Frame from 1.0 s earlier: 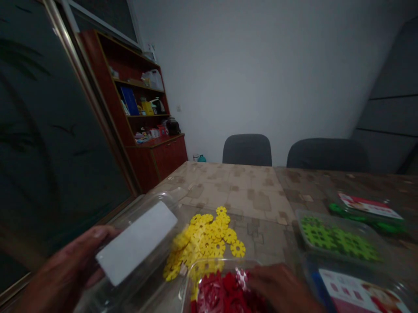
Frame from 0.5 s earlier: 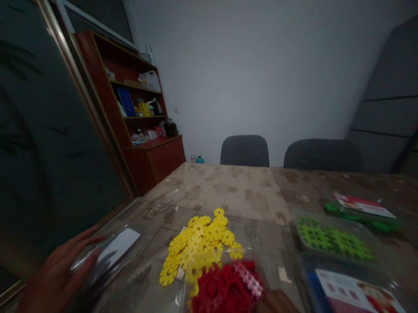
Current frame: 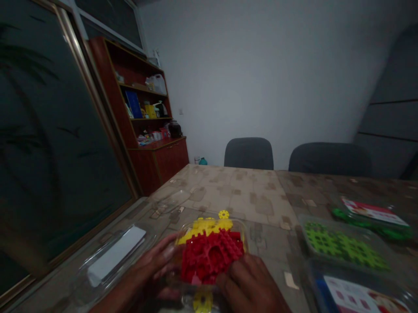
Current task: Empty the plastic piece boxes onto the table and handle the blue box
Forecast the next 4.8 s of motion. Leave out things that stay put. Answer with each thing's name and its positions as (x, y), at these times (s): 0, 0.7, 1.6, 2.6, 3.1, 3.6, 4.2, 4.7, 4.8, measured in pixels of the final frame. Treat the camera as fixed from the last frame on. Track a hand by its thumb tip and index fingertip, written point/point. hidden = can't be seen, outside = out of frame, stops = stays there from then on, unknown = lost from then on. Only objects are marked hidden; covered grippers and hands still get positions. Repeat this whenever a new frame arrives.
clear plastic box for red pieces: (210, 254) (174, 212) (166, 193) (173, 189) (184, 187) stops
bunch of red plastic pieces: (210, 256) (175, 215) (180, 235) stops
clear box of light green pieces: (344, 247) (344, 247) (344, 247) (344, 247) (341, 244) (367, 248) (416, 253) stops
labelled clear box of blue pieces: (362, 296) (362, 296) (362, 296) (362, 296) (362, 296) (377, 311) (335, 289) (292, 282) (293, 285)
left hand: (174, 244)/(181, 234) (159, 208)/(156, 196) (150, 192)/(144, 177) (162, 175)/(163, 183) (180, 174)/(175, 166) outside/(306, 264) outside/(278, 238) outside/(254, 245) (277, 312)/(254, 247)
right hand: (224, 288)/(219, 288) (213, 284)/(222, 233) (218, 222)/(221, 213) unknown

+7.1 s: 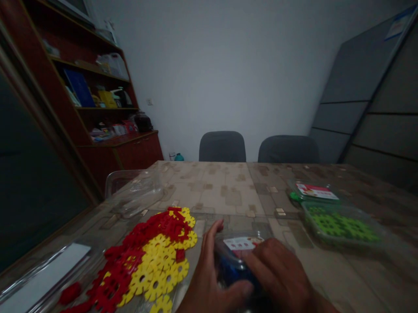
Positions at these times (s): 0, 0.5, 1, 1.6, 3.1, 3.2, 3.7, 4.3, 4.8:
labelled clear box of blue pieces: (242, 258) (246, 256) (242, 250) (245, 236) (252, 229) (253, 230) (254, 232) (250, 234) (249, 231)
left hand: (245, 283)/(221, 225) (238, 277)/(231, 228) (242, 262)/(230, 218) (246, 240)/(241, 214) (259, 235)/(247, 206) (261, 238)/(249, 207) (259, 241)/(250, 211) (253, 226)/(244, 214) (251, 223)/(242, 214)
right hand: (255, 276)/(243, 258) (264, 275)/(245, 259) (260, 260)/(241, 240) (259, 224)/(248, 212) (281, 218)/(270, 225) (283, 219)/(272, 227) (280, 230)/(269, 218) (266, 228)/(258, 223) (266, 226)/(261, 223)

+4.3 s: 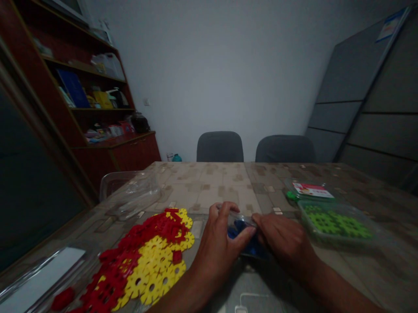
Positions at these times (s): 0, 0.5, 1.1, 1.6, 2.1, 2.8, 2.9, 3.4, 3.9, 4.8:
labelled clear box of blue pieces: (247, 234) (246, 231) (241, 226) (244, 228) (250, 239) (245, 232) (244, 232) (238, 227) (244, 227) (266, 251)
left hand: (249, 226)/(241, 214) (247, 222)/(239, 214) (231, 211)/(225, 215) (231, 209)/(224, 218) (227, 210)/(229, 218) (244, 240)/(238, 233) (244, 241)/(239, 235) (237, 226)/(235, 216) (239, 229)/(242, 208) (245, 271)/(254, 261)
right hand: (262, 228)/(254, 223) (262, 225)/(257, 222) (262, 221)/(255, 212) (269, 222)/(260, 217) (280, 230)/(266, 225) (266, 245)/(255, 236) (266, 247)/(256, 238) (252, 229)/(244, 217) (263, 227)/(254, 217) (296, 283)/(277, 276)

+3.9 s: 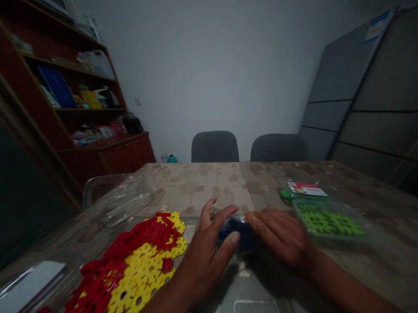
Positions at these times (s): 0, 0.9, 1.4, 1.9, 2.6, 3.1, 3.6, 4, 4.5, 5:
labelled clear box of blue pieces: (236, 231) (259, 257) (264, 266) (259, 257) (267, 248) (262, 245) (261, 239) (264, 236) (272, 244) (274, 244)
left hand: (232, 233)/(235, 211) (237, 280)/(247, 268) (247, 303)/(250, 295) (239, 279)/(247, 272) (262, 255)/(270, 250) (277, 263)/(250, 207) (271, 253)/(259, 223) (279, 248)/(264, 225) (270, 235)/(274, 219) (276, 231)/(277, 226)
right hand: (256, 232)/(247, 220) (291, 290)/(271, 283) unknown

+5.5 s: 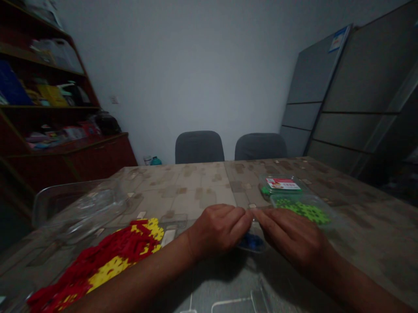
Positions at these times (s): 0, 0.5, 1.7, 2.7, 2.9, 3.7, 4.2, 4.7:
labelled clear box of blue pieces: (250, 235) (251, 233) (243, 242) (233, 245) (233, 246) (227, 245) (225, 245) (223, 241)
left hand: (250, 227)/(251, 219) (245, 217)/(248, 213) (228, 231)/(230, 224) (235, 253)/(214, 214) (234, 257)/(215, 215) (230, 255)/(209, 216) (232, 261)/(210, 216) (234, 252)/(206, 213)
right hand: (268, 226)/(255, 215) (274, 225)/(263, 216) (271, 231)/(261, 232) (247, 252)/(238, 243) (245, 253)/(237, 246) (234, 247)/(231, 246) (231, 251)/(231, 253) (231, 248)/(220, 239)

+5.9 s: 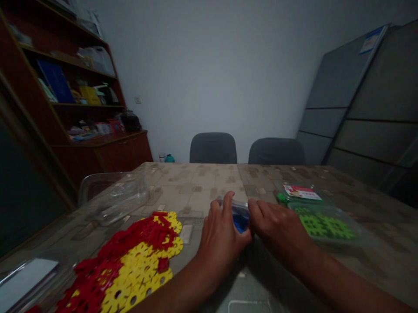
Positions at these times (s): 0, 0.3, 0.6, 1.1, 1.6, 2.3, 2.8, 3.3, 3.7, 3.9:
labelled clear box of blue pieces: (240, 220) (242, 219) (244, 218) (248, 216) (245, 215) (243, 216) (241, 221) stops
left hand: (247, 226)/(232, 193) (247, 228)/(235, 196) (248, 225)/(233, 187) (252, 225)/(233, 188) (249, 228)/(228, 192) (248, 230)/(226, 194) (250, 234)/(229, 203) (252, 235)/(233, 206) stops
right hand: (263, 214)/(254, 218) (262, 213)/(257, 220) (266, 211)/(257, 213) (266, 212)/(260, 213) (257, 208)/(255, 209) (246, 204)/(244, 205) (246, 206)/(243, 206) (244, 200)/(242, 202) (237, 202)/(237, 202) (236, 199)/(236, 200)

